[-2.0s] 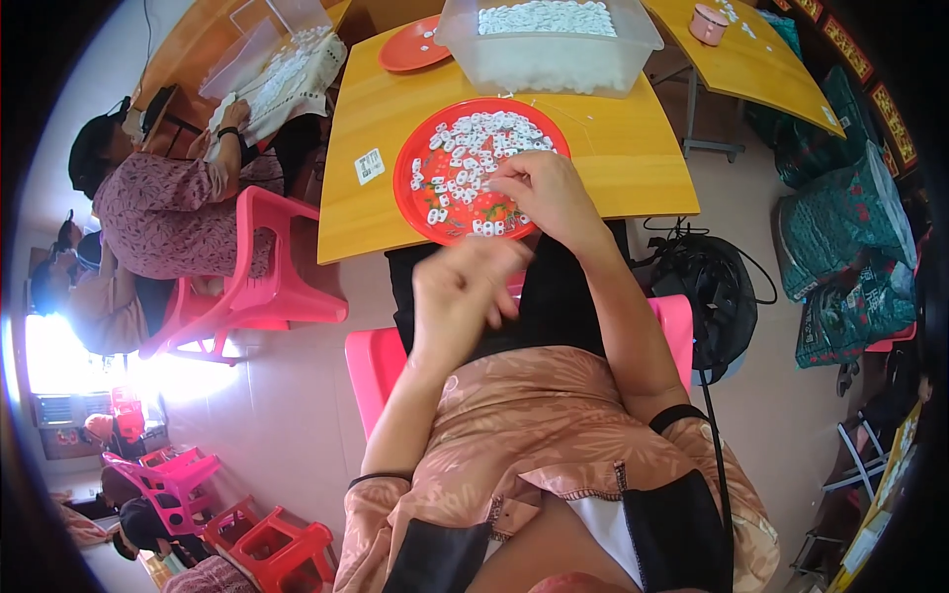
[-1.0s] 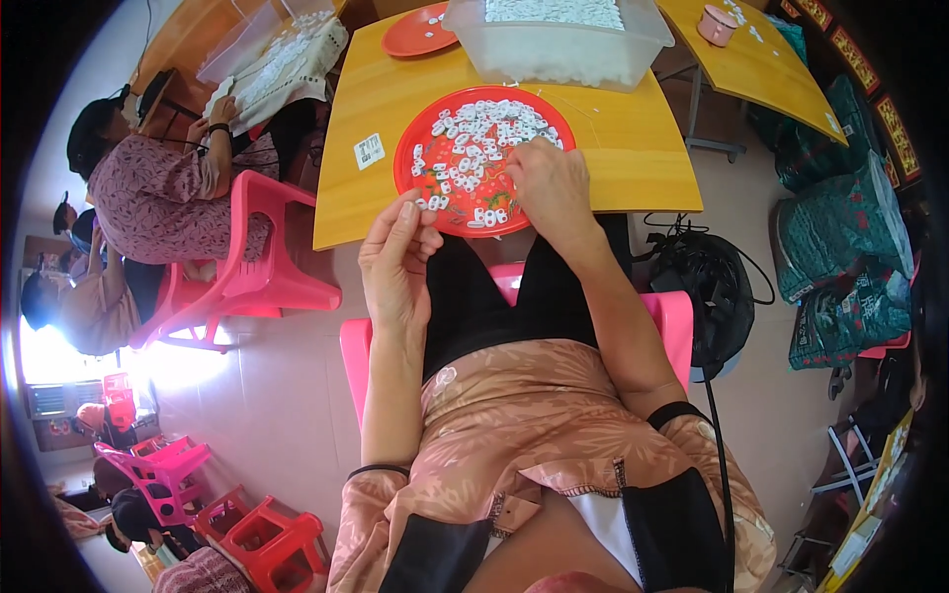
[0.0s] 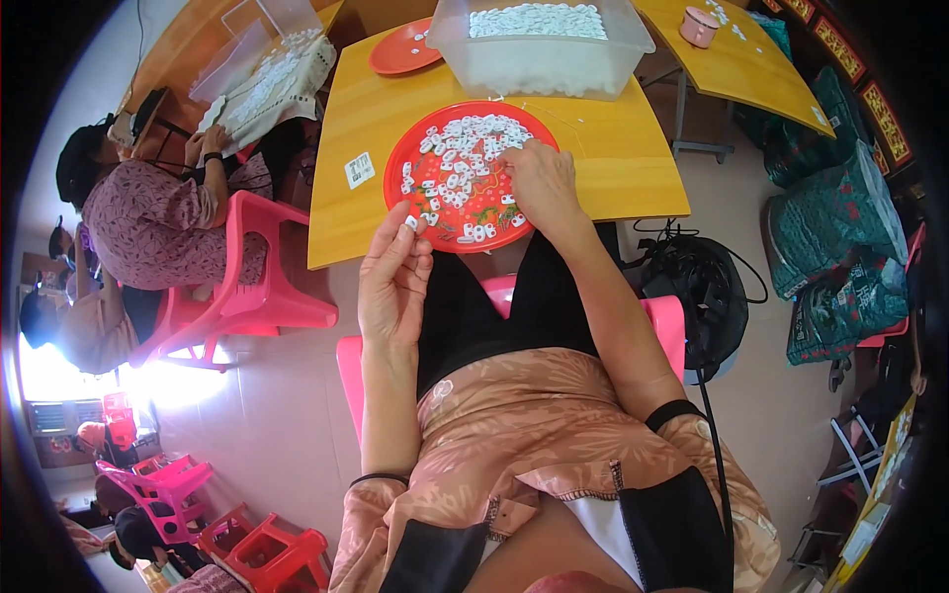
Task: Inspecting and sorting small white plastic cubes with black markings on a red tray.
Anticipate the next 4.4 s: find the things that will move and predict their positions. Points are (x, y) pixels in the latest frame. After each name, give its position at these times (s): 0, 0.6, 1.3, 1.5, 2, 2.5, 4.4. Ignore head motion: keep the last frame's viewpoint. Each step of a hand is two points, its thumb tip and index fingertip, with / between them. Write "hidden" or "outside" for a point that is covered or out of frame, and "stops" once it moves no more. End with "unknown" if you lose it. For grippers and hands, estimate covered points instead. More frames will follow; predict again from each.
right hand: (521, 179)/(513, 177) (512, 180)/(497, 177) (489, 206)/(495, 198) (484, 217)/(493, 208) (490, 223)/(495, 219) (498, 215)/(497, 212) (496, 203)/(504, 200)

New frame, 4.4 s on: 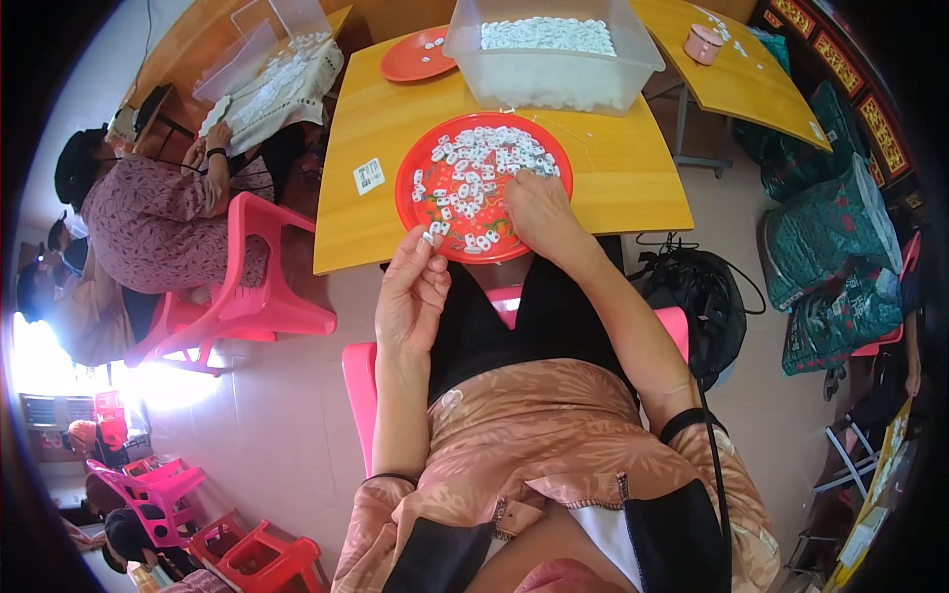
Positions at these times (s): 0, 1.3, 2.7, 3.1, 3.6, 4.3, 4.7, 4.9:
small white plastic piece: (427, 237) (425, 252) (428, 256) (431, 252) (465, 316) hidden hidden hidden
left hand: (418, 260)/(423, 241) (422, 271)/(419, 260) (428, 275)/(425, 264) (433, 271)/(429, 259) (462, 322)/(463, 317) (471, 320)/(476, 313) (477, 325)/(484, 319) (466, 324)/(475, 317)
right hand: (512, 213)/(519, 210) (450, 265)/(431, 241) (450, 264)/(478, 247) (453, 260)/(476, 246) (488, 300)/(490, 315) (484, 359)/(510, 353) (480, 375)/(509, 366) (484, 377)/(515, 366)

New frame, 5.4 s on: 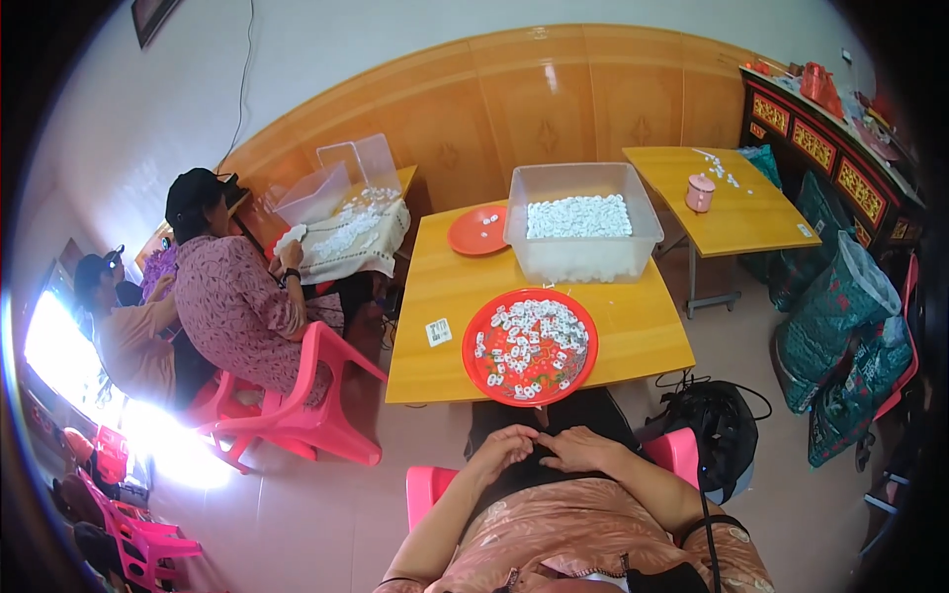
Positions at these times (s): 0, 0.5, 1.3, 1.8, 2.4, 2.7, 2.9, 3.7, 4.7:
left hand: (528, 453)/(539, 446) (531, 460)/(542, 450) (527, 458)/(537, 450) (528, 460)/(537, 453) (535, 466)/(545, 460) (539, 471)/(549, 458) (538, 467)/(546, 454) (536, 465)/(542, 455) (534, 459)/(544, 449)
right hand: (549, 471)/(548, 456) (532, 482)/(549, 468) (550, 467)/(555, 464) (550, 473)/(539, 462) (540, 469)/(543, 460) (540, 463)/(538, 455) stops

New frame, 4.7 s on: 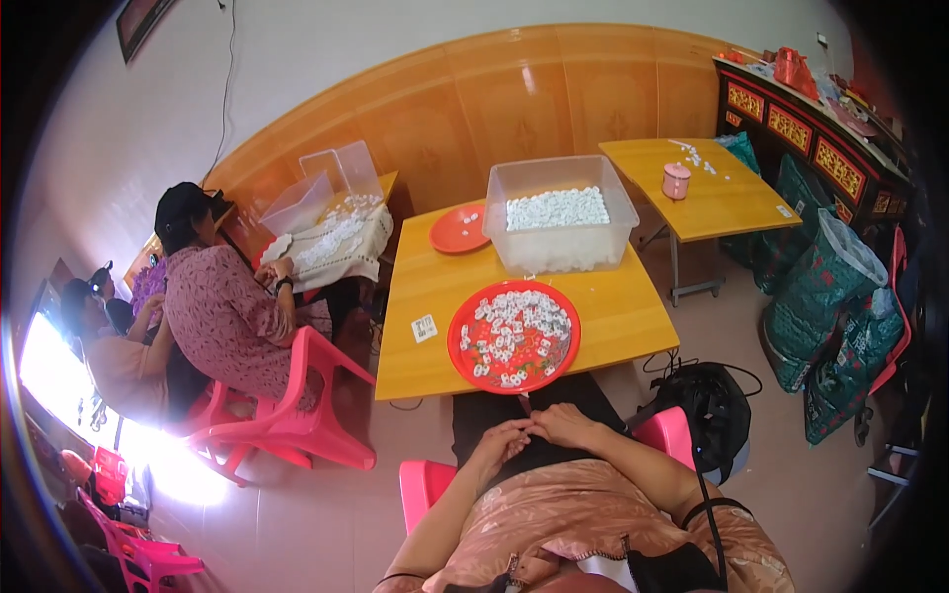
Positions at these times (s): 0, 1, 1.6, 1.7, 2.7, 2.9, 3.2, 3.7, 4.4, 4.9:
small white plastic piece: hidden hidden hidden hidden (505, 441) (488, 421) (439, 368) (428, 368) (414, 368) (445, 360)
white plastic shell with dark holes: hidden hidden hidden hidden hidden hidden hidden (410, 388) (430, 389) (450, 357)
left hand: (524, 444)/(533, 434) (522, 438)/(529, 433) (517, 435)/(524, 433) (516, 435)/(523, 433) (511, 450)/(518, 443) (493, 433)/(500, 423) (440, 379)/(443, 368) (396, 378)/(398, 366) (415, 379)/(414, 364) (441, 375)/(440, 363)
right hand: (533, 443)/(543, 434) (537, 440)/(540, 432) (536, 440)/(538, 435) (537, 443)/(540, 438) (472, 376)/(471, 369) (470, 373)/(468, 370) (456, 382)/(463, 384) (424, 396)/(426, 394) (440, 398)/(439, 389) (460, 363)/(456, 354)

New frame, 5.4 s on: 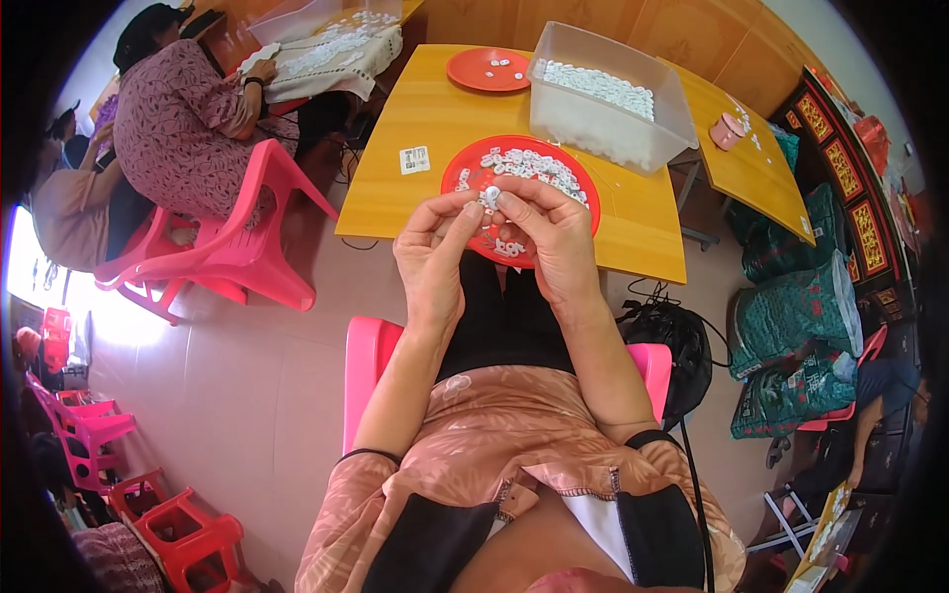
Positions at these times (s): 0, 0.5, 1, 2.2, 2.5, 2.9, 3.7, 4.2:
small white plastic piece: (483, 200) (486, 202) (484, 221) (501, 219) (499, 220) (502, 219) (521, 230) (513, 232)
white plastic shell with dark holes: (492, 196) (495, 197) (495, 216) (503, 211) (501, 216) (505, 214) (522, 227) (513, 229)
left hand: (475, 222)/(474, 205) (482, 224)/(478, 208) (493, 239)/(492, 210) (494, 226)/(508, 210) (504, 237)/(517, 211) (500, 232)/(512, 210) (511, 241)/(534, 218) (500, 246)/(525, 226)
right hand: (509, 210)/(501, 195) (508, 215)/(500, 198) (512, 230)/(512, 212) (522, 224)/(506, 239) (526, 224)/(510, 247) (527, 221)/(513, 245) (519, 257)/(531, 240) (514, 257)/(527, 245)

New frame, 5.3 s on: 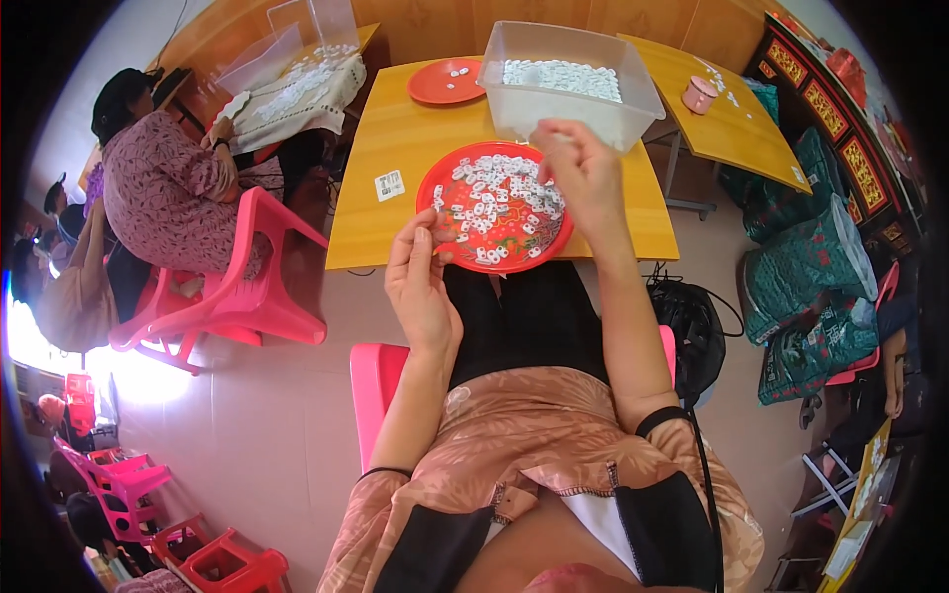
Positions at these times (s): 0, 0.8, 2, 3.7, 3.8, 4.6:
left hand: (420, 244)/(428, 224) (478, 217)/(478, 211) (525, 211)/(522, 205) (445, 204)/(442, 205) (450, 207)/(446, 206) (463, 216)/(459, 209)
right hand: (536, 177)/(533, 181) (576, 201)/(580, 205) (580, 203)/(585, 207) (557, 217)/(554, 212) stops

